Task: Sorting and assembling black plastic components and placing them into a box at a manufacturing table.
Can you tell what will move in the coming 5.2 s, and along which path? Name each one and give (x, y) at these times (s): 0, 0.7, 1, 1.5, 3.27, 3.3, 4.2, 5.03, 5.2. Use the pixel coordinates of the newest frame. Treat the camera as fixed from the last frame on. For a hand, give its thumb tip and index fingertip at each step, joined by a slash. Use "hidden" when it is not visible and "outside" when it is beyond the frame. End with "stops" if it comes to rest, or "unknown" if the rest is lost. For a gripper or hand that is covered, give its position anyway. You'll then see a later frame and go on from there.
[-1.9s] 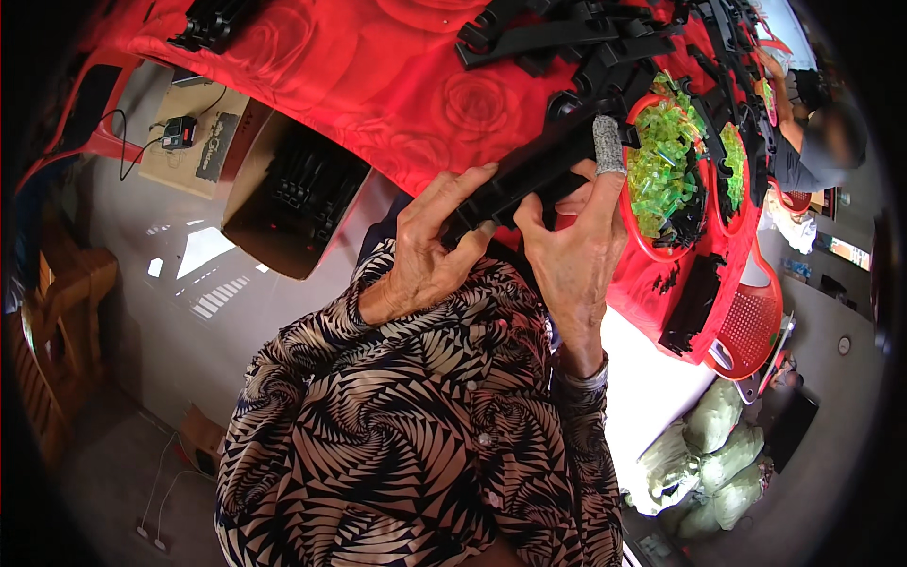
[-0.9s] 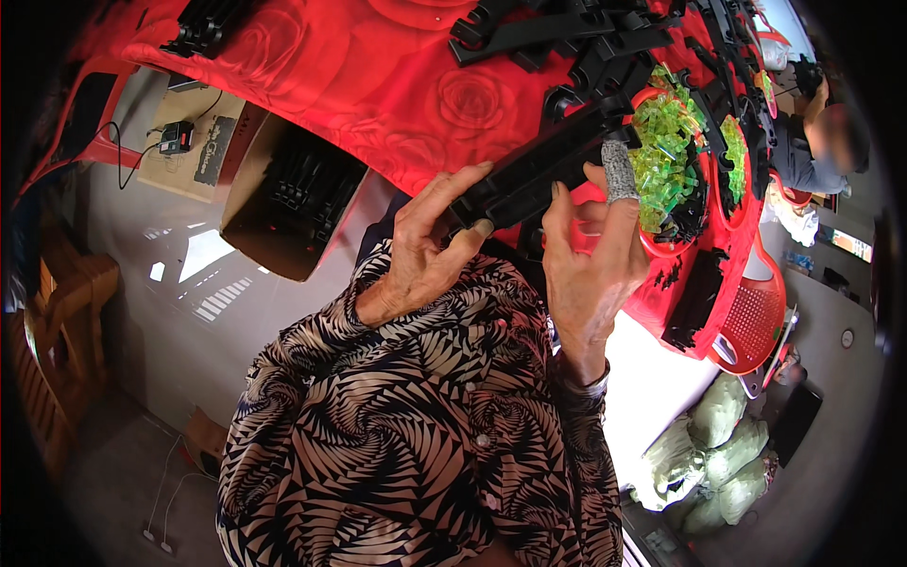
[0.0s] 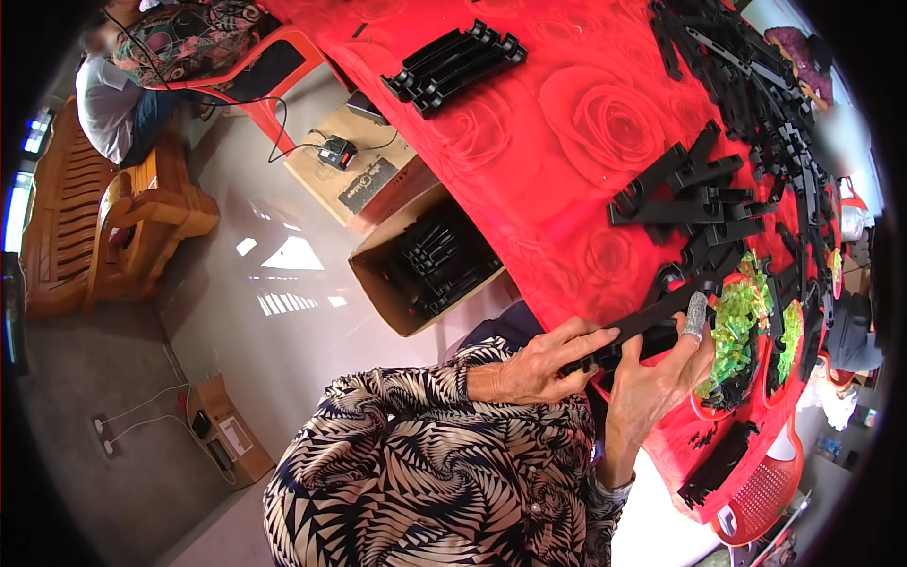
bunch of long black plastic brackets: (638, 326) (475, 44) (418, 23) (418, 40) hidden hidden hidden hidden hidden
long black plastic bracket: (648, 347) (648, 347) (648, 347) (648, 347) (661, 291) (659, 289) (638, 282) (638, 342) (646, 345)
left hand: (582, 369)/(614, 329) (439, 75)/(431, 50) (379, 37)/(384, 27) (385, 49)/(390, 35) (644, 274)/(658, 283) (644, 272)/(657, 282) (633, 257)/(640, 273) (630, 348)/(632, 333) (610, 363)/(617, 347)
right hand: (645, 331)/(689, 313) (656, 352)/(687, 336) (659, 360)/(684, 345) (669, 363)/(686, 356) (629, 332)/(645, 338) (627, 332)/(643, 337) (631, 332)/(648, 321) (643, 354)/(651, 355) (653, 353)/(660, 358)

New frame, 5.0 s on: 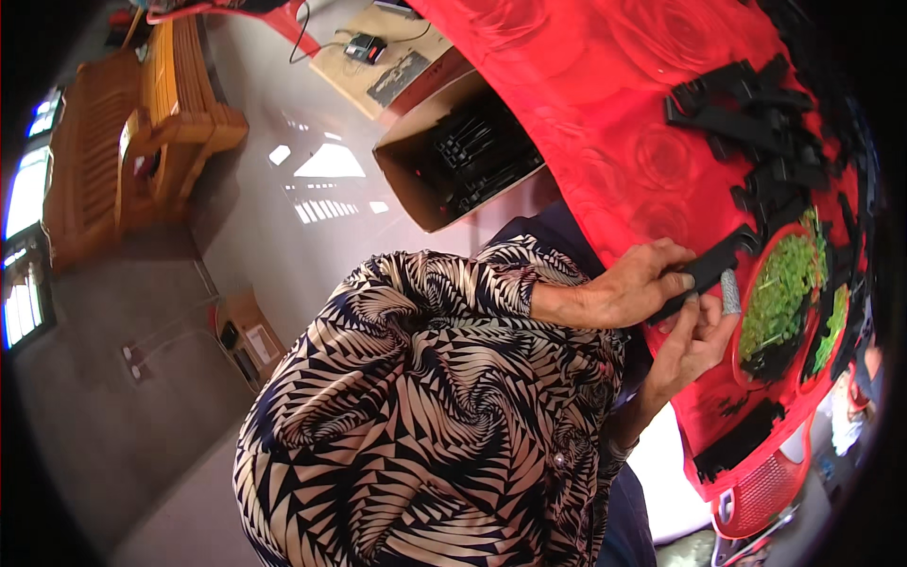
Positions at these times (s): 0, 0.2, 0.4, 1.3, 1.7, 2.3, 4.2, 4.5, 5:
left hand: (684, 283)/(688, 267) (661, 294)/(670, 279) (543, 226)/(555, 235) (483, 210)/(476, 204) (492, 202)/(482, 199) (496, 193)/(490, 195) (728, 69)/(702, 53) outside (486, 192)/(473, 187)
right hand: (696, 294)/(703, 299) (706, 297)/(712, 305) (716, 295)/(721, 309) (728, 296)/(728, 314) (729, 304)/(729, 316) (732, 305)/(744, 305) (724, 319)/(734, 320) (727, 311)/(730, 326) (719, 297)/(727, 302)

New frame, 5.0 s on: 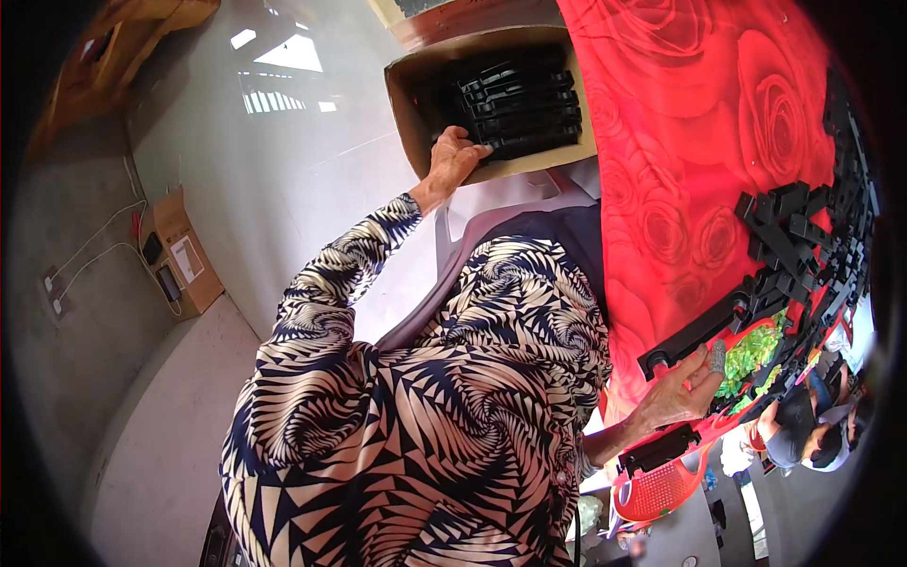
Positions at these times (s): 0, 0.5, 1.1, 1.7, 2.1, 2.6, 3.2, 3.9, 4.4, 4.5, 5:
bunch of long black plastic brackets: (522, 142) (522, 142) (522, 142) (525, 139) (524, 137) (523, 134) (508, 137) (641, 200) (666, 228) (670, 236) (674, 253)
left hand: (487, 147)/(469, 135) (487, 131)/(473, 137) (497, 150)/(470, 139) (504, 140)/(479, 140) (504, 134)/(491, 132) (506, 135)/(494, 133) (454, 159)/(457, 154) (557, 211)/(561, 189) (607, 234)/(606, 205) (621, 247)/(619, 212) (636, 246)/(628, 221)
right hand: (704, 347)/(707, 352) (703, 344)/(691, 376) (705, 346)/(699, 365) (703, 346)/(691, 376) (703, 344)/(692, 373) (700, 347)/(698, 358) (707, 349)/(711, 356) (662, 275)/(721, 260) (670, 258)/(730, 250) (671, 266)/(733, 258) (667, 279)/(712, 279)

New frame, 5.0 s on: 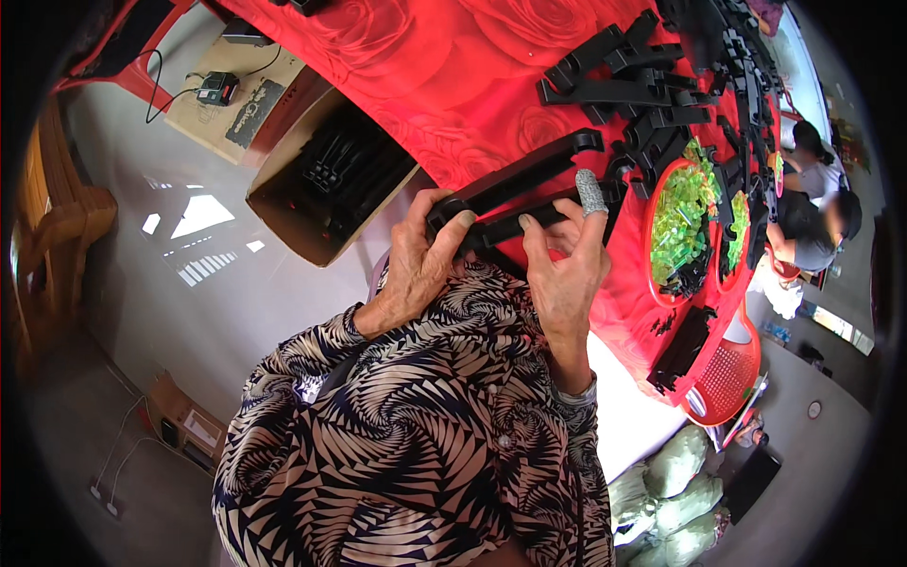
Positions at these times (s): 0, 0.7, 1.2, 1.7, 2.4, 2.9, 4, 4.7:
bunch of long black plastic brackets: (527, 191) (530, 204) (514, 198) (524, 215) (539, 217) (318, 192) (370, 184) (378, 183)
left hand: (470, 217)/(458, 200) (485, 240)/(467, 208) (468, 225)/(450, 204) (486, 258)/(465, 218) (487, 258)/(471, 222) (281, 237)/(279, 224) (358, 211)/(342, 211) (352, 188)/(343, 174)
right hand: (527, 220)/(574, 186) (527, 234)/(569, 204) (537, 226)/(568, 208) (509, 219)/(555, 183) (543, 223)/(601, 206) (580, 263)/(623, 250) (538, 250)/(546, 235) (528, 249)/(531, 234)

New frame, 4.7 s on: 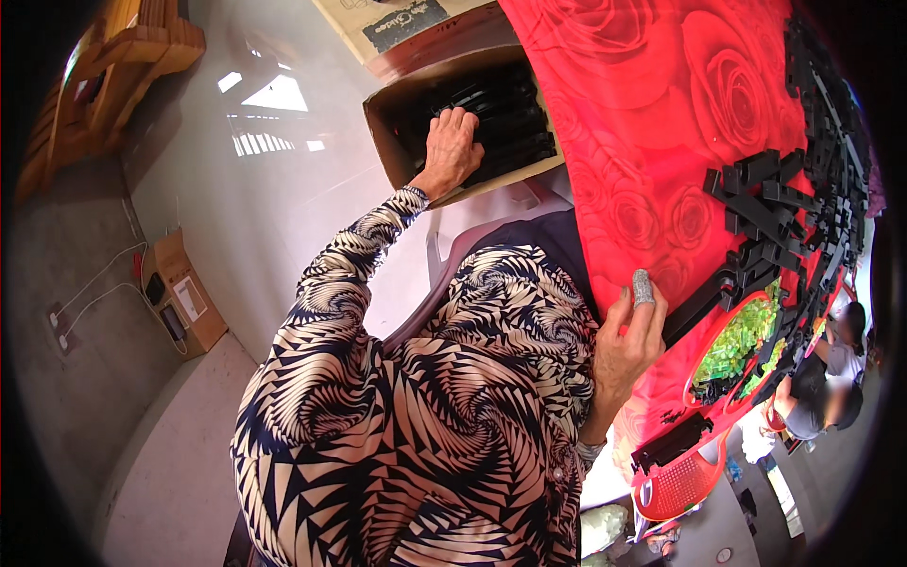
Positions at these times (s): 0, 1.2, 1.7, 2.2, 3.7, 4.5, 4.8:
bunch of long black plastic brackets: (493, 106) hidden (711, 261) (713, 296) (699, 295) (715, 313) (714, 306)
left hand: (476, 144)/(475, 127) (423, 116)/(415, 93) (670, 251)/(695, 229) (682, 296)/(706, 279) (658, 293)/(687, 281) (703, 317)/(698, 297) (675, 309)/(689, 286)
right hand: (630, 290)/(641, 279) (609, 249)/(622, 256) (690, 271)/(752, 299) (697, 294)/(734, 316) (704, 299)/(730, 315) (710, 348)/(733, 360) (685, 330)/(730, 333)

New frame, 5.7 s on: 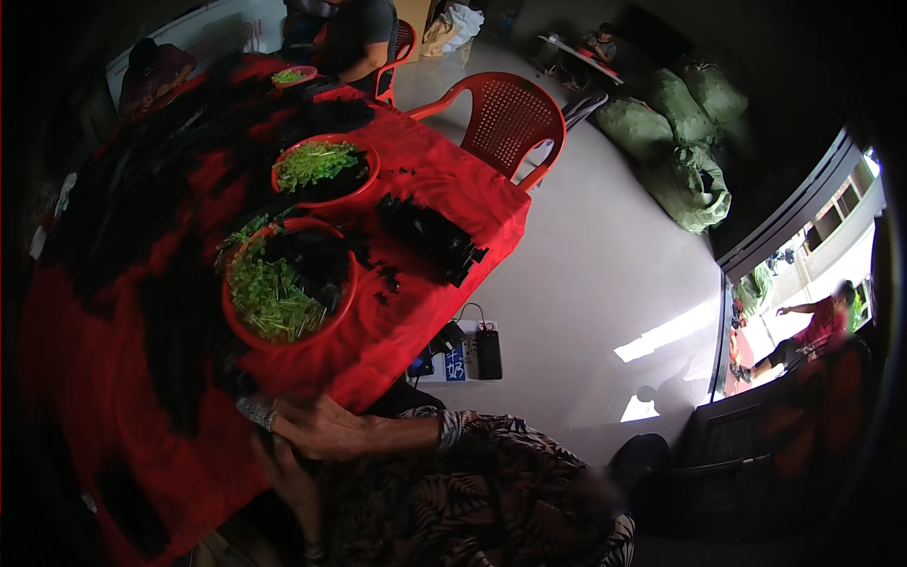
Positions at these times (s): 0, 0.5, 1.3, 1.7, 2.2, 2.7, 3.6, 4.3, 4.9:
bunch of long black plastic brackets: (264, 418) (244, 430) (245, 518) outside (294, 547) (289, 531) (288, 541) (283, 544) hidden
left hand: (269, 438)/(251, 422) (259, 448)/(234, 431) (245, 530)/(240, 508) outside (319, 559)/(314, 563) (315, 524)/(304, 527) (316, 555)/(306, 564) (310, 562)/outside (309, 557)/(304, 559)
right hand: (288, 437)/(260, 417) (283, 464)/(268, 449) (307, 480)/(299, 471) (311, 470)/(297, 460) (312, 461)/(298, 454) (315, 462)/(303, 456) (313, 475)/(301, 473) (326, 476)/(316, 470) (375, 472)/(367, 467)

